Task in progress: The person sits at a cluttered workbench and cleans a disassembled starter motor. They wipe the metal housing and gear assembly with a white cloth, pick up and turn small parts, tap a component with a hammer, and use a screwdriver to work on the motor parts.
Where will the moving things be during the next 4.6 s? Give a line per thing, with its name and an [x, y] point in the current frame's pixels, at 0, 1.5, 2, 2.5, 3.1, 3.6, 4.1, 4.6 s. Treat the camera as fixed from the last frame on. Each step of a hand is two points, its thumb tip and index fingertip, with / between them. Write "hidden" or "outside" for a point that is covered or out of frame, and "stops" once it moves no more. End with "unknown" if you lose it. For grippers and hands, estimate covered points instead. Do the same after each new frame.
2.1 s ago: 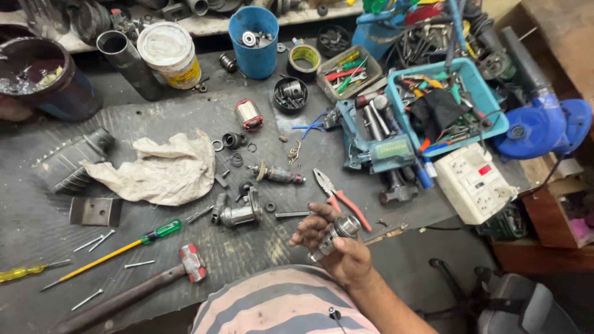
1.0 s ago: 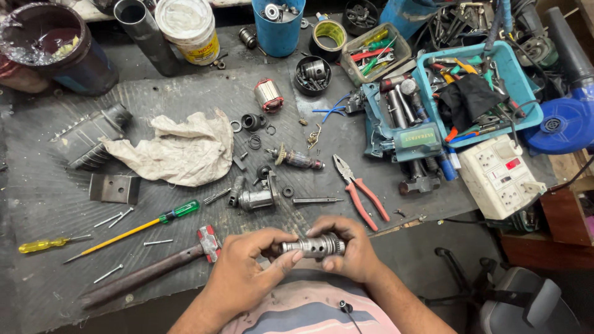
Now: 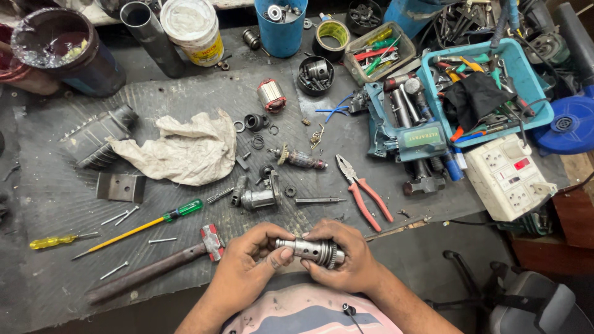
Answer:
steel cylindrical spindle with gear: [311, 250] [296, 253] [287, 233] stops
white cloth rag: [182, 149] [182, 149] [182, 149] [182, 149] [183, 142] [171, 151] [160, 153] outside
dark steel punch rod: [320, 200] [320, 200] [320, 200] [320, 200] [320, 200] [311, 199] [302, 206] [312, 221]
left hand: [290, 253]/[290, 240] [286, 265]/[281, 244] [225, 233]/[222, 222] [212, 231]/[207, 219] [197, 167]/[183, 149] [215, 203]/[209, 194] [158, 179]/[156, 162] outside
right hand: [308, 263]/[309, 239] [305, 264]/[304, 241] [288, 245]/[285, 227] [288, 245]/[295, 234] [298, 235]/[305, 229] [315, 205]/[316, 193] [306, 211]/[310, 202] [307, 224]/[311, 219]

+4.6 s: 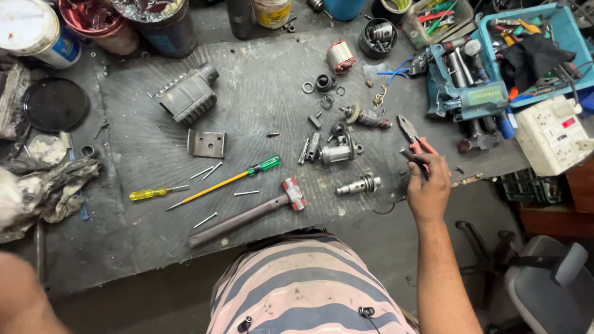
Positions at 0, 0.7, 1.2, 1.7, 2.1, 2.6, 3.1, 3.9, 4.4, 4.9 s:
white cloth rag: [7, 197] [138, 207] [123, 235] stops
small yellow-handled screwdriver: [154, 193] [154, 193] [154, 193] [154, 193] [154, 193] [154, 193] [154, 193] [157, 190] [178, 147] [176, 157]
dark steel punch rod: [415, 161] [400, 163] [412, 179] [403, 185] [406, 146] [414, 142] stops
black plastic ring plate: hidden outside outside [126, 192] [299, 117] stops
long silver screw: [205, 220] [205, 220] [205, 220] [205, 220] [209, 217] [216, 213] [220, 196] [226, 166] stops
long silver screw: [246, 193] [246, 193] [246, 193] [246, 193] [246, 193] [246, 193] [263, 184] [220, 165] stops
left hand: [42, 229]/[29, 217] [79, 238]/[82, 220] outside [143, 202]/[134, 187] [266, 142]/[260, 125] [230, 205]/[220, 202] [274, 180]/[268, 177] [181, 189]/[179, 172] [234, 156]/[223, 141] [218, 134]/[206, 131]
right hand: [411, 164]/[417, 158] [382, 172]/[391, 169] [388, 175]/[399, 170] [400, 189]/[408, 183] [411, 165]/[414, 153] [385, 175]/[390, 160] [376, 179]/[381, 158] [375, 179]/[377, 159] [375, 181]/[376, 157] [378, 180]/[378, 154]

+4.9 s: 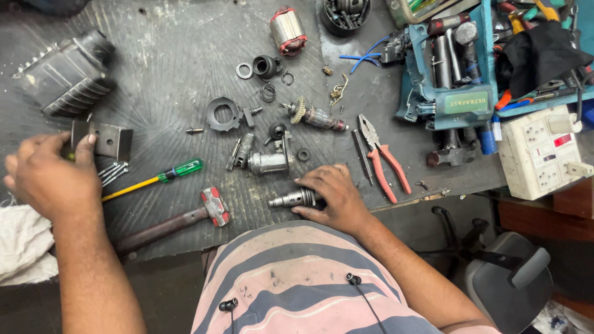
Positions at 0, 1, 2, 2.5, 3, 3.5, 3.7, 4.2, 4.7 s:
small yellow-handled screwdriver: [76, 148] [67, 169] hidden hidden hidden hidden hidden [266, 206] hidden
left hand: [88, 142]/[67, 139] [76, 178]/[47, 172] [280, 222]/[280, 214] [285, 214]/[285, 204] [275, 217]/[280, 206] [283, 204]/[284, 200] [285, 206]/[285, 199] [287, 200]/[280, 197] [288, 202]/[289, 195]

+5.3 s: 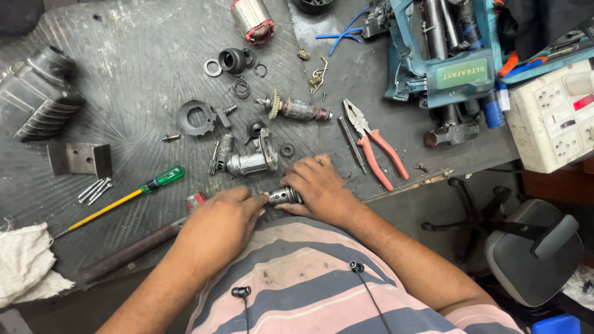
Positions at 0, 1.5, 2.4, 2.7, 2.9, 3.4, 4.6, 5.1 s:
left hand: [259, 216]/[260, 202] [281, 200]/[282, 198] [266, 197]/[263, 192] [268, 197]/[260, 193] [268, 202]/[260, 199] [269, 207]/[260, 204] [256, 226]/[252, 214] [257, 224]/[253, 214]
right hand: [282, 209]/[284, 182] [294, 188]/[289, 175] [285, 204]/[289, 178] [286, 202]/[288, 176] [286, 204]/[287, 178] [286, 206]/[286, 182] [281, 215]/[281, 187] [282, 216]/[282, 190]

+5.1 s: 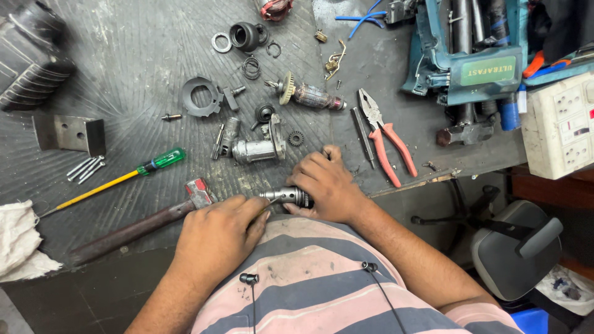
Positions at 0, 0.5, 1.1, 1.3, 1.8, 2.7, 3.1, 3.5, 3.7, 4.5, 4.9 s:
left hand: [265, 218]/[261, 207] [268, 217]/[262, 212] [268, 204]/[272, 195] [265, 208]/[268, 199] [303, 216]/[308, 198] [272, 205]/[263, 200] [270, 214]/[275, 195] [303, 211]/[291, 198] [330, 206]/[312, 188] [266, 211]/[271, 202] [264, 215]/[267, 207]
right hand: [289, 209]/[291, 183] [289, 206]/[289, 184] [290, 204]/[294, 181] [290, 202]/[293, 180] [302, 194]/[300, 175] [290, 203]/[297, 180] [291, 207]/[301, 180] [297, 211]/[300, 175] [295, 202]/[294, 166] [292, 207]/[293, 182] [291, 214]/[293, 205]

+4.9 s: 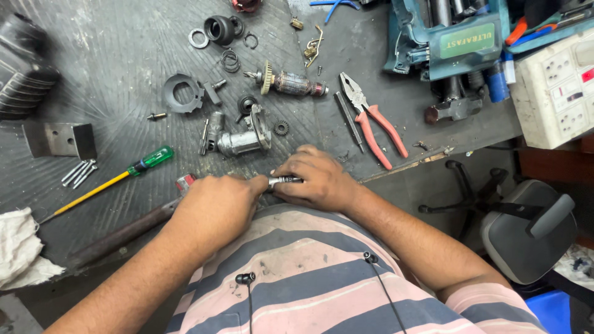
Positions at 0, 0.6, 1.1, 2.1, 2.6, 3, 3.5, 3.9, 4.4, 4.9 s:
steel cylindrical spindle with gear: [280, 182] [262, 199] [260, 190] [284, 175] [296, 176] [286, 179] [285, 176] [284, 175] [279, 169] [274, 166]
small yellow-handled screwdriver: hidden hidden [165, 217] [244, 176] [243, 186] [242, 194] hidden hidden hidden hidden
left hand: [251, 199]/[254, 192] [239, 215]/[240, 208] [172, 225]/[166, 202] [261, 180]/[244, 166] [283, 201]/[294, 180] [266, 185]/[250, 182] [271, 200]/[268, 196] [262, 180]/[262, 174] [254, 178]/[256, 173] [248, 181]/[244, 175]
right hand: [279, 197]/[279, 187] [272, 211]/[260, 204] [266, 197]/[267, 181] [288, 193]/[280, 165] [295, 190]/[284, 165] [286, 191]/[281, 168] [283, 195]/[283, 168] [277, 185]/[286, 164] [272, 181]/[282, 159] [270, 177]/[282, 157]

